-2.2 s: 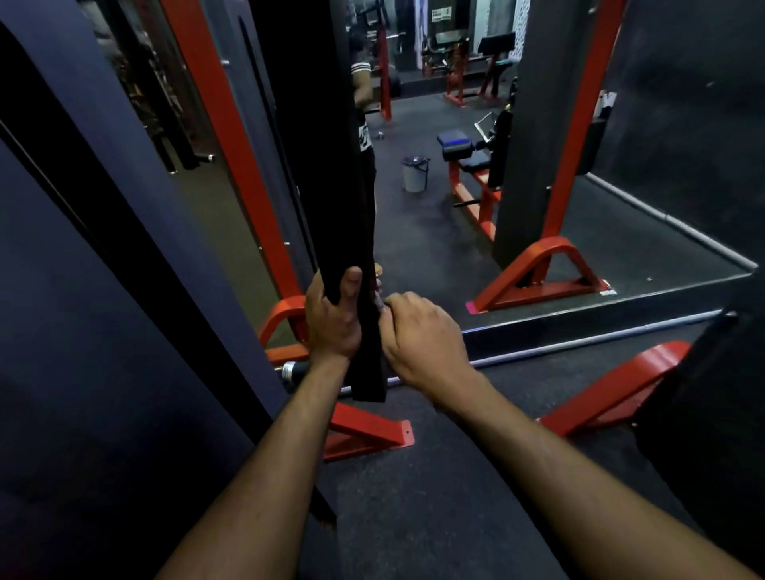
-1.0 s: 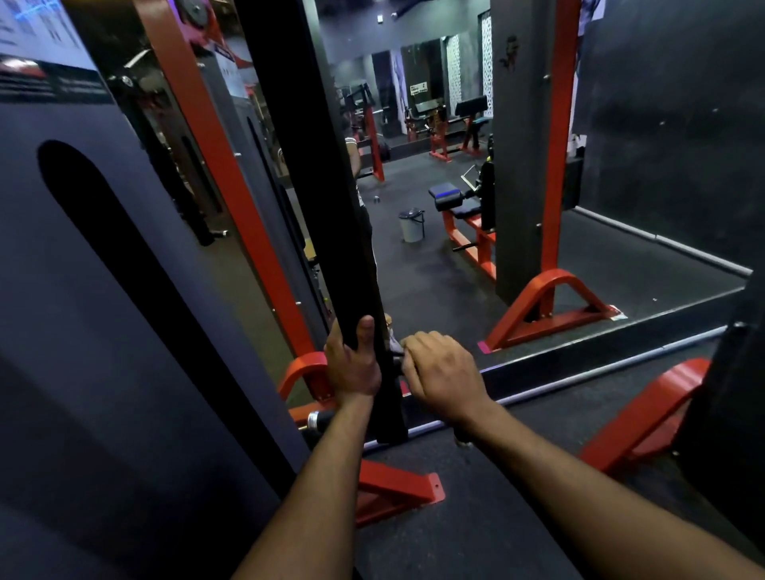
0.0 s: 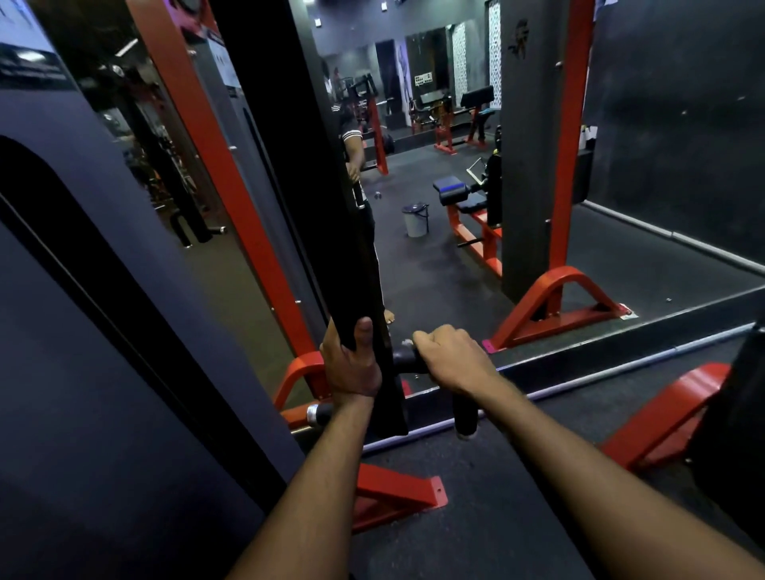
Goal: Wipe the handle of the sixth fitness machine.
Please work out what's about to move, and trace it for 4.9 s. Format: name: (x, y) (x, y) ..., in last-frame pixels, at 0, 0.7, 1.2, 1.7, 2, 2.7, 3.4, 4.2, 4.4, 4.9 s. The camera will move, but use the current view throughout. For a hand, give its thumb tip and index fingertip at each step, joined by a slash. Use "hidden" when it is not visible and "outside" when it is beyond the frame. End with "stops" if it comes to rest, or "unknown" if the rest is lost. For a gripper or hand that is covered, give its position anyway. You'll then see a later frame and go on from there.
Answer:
small grey-white cloth: hidden (422, 344) hidden hidden hidden hidden (480, 416) hidden hidden hidden
left hand: (356, 313)/(366, 322) (359, 310)/(366, 320) (366, 325)/(356, 331) (360, 324)/(353, 338) (355, 322)/(359, 341) (358, 332)/(361, 358) (345, 329)/(350, 363) (347, 343)/(373, 371) (346, 347)/(354, 379) (344, 350)/(351, 386)
right hand: (418, 338)/(427, 357) (439, 357)/(430, 347) (412, 348)/(420, 377) (434, 361)/(432, 376) (447, 365)/(444, 375) (483, 388)/(453, 391) (483, 423)/(462, 394) (458, 408)/(456, 449) (464, 416)/(453, 454) (477, 435)/(456, 465)

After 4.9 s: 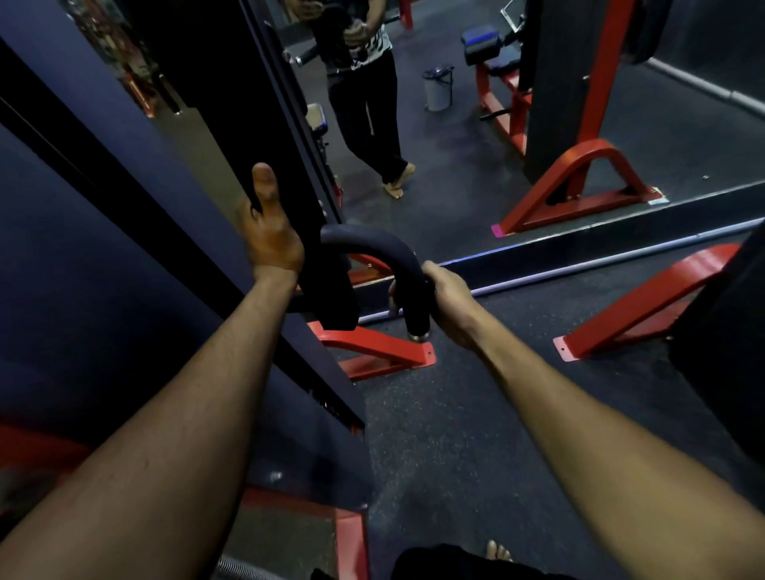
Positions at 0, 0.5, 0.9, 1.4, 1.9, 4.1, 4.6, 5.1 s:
small grey-white cloth: hidden (431, 286) (418, 305) (402, 330) (429, 359) hidden hidden hidden
left hand: (260, 162)/(276, 205) (259, 163)/(280, 206) (256, 155)/(274, 202) (243, 173)/(285, 201) (245, 182)/(287, 209) (240, 165)/(294, 168) (241, 160)/(278, 180) (244, 169)/(291, 192)
right hand: (417, 269)/(394, 294) (429, 287)/(404, 295) (417, 286)/(402, 311) (414, 311)/(402, 325) (439, 351)/(415, 361) unknown

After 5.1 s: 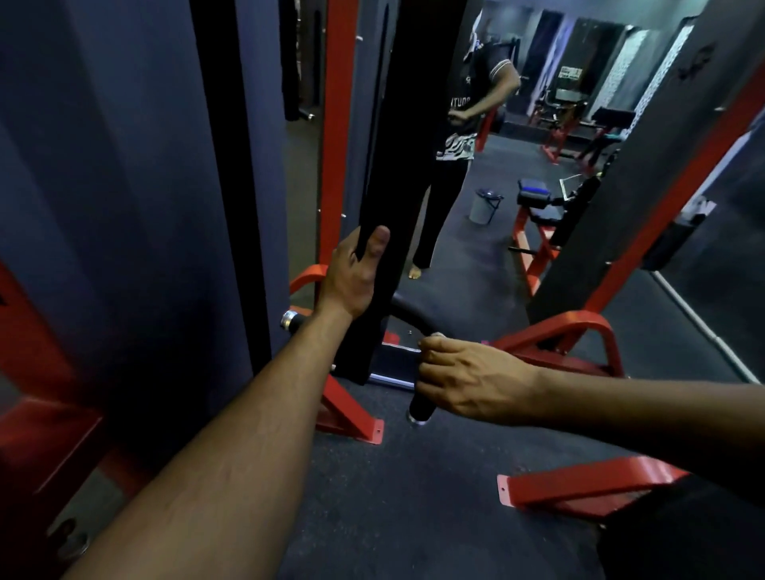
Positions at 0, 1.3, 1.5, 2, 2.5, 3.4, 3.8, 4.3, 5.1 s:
small grey-white cloth: hidden hidden (426, 374) (417, 407) (404, 440) (450, 413) (433, 414) (440, 418) (448, 382)
left hand: (383, 226)/(386, 250) (379, 222)/(373, 256) (376, 230)/(371, 269) (371, 238)/(371, 273) (372, 236)/(369, 271) (388, 227)/(375, 263) (376, 220)/(369, 263) (382, 219)/(388, 242) (388, 211)/(403, 221)
right hand: (428, 378)/(424, 379) (410, 277)/(397, 336) (441, 300)/(410, 360) (454, 337)/(409, 405) (426, 373)/(404, 439) (460, 413)/(443, 398) (436, 391)/(414, 390) (437, 425)/(437, 414) (426, 379)/(438, 371)

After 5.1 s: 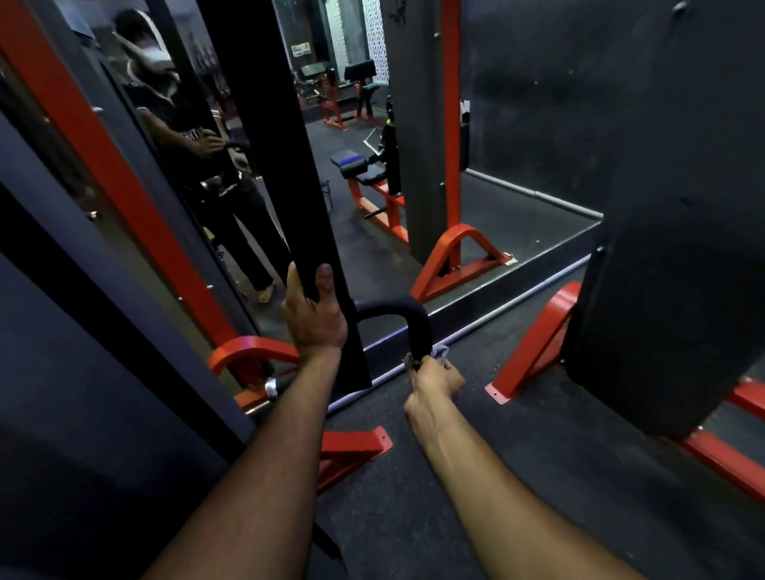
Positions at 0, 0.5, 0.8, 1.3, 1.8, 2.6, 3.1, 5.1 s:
small grey-white cloth: (438, 354) (428, 320) (413, 301) (358, 296) (355, 292) (361, 302) (388, 321) hidden
right hand: (419, 366)/(425, 353) (419, 318)/(427, 318) (408, 304)/(411, 295) (353, 303)/(347, 287) (360, 314)/(352, 288) (362, 309)/(360, 303) (362, 327)/(361, 330) unknown

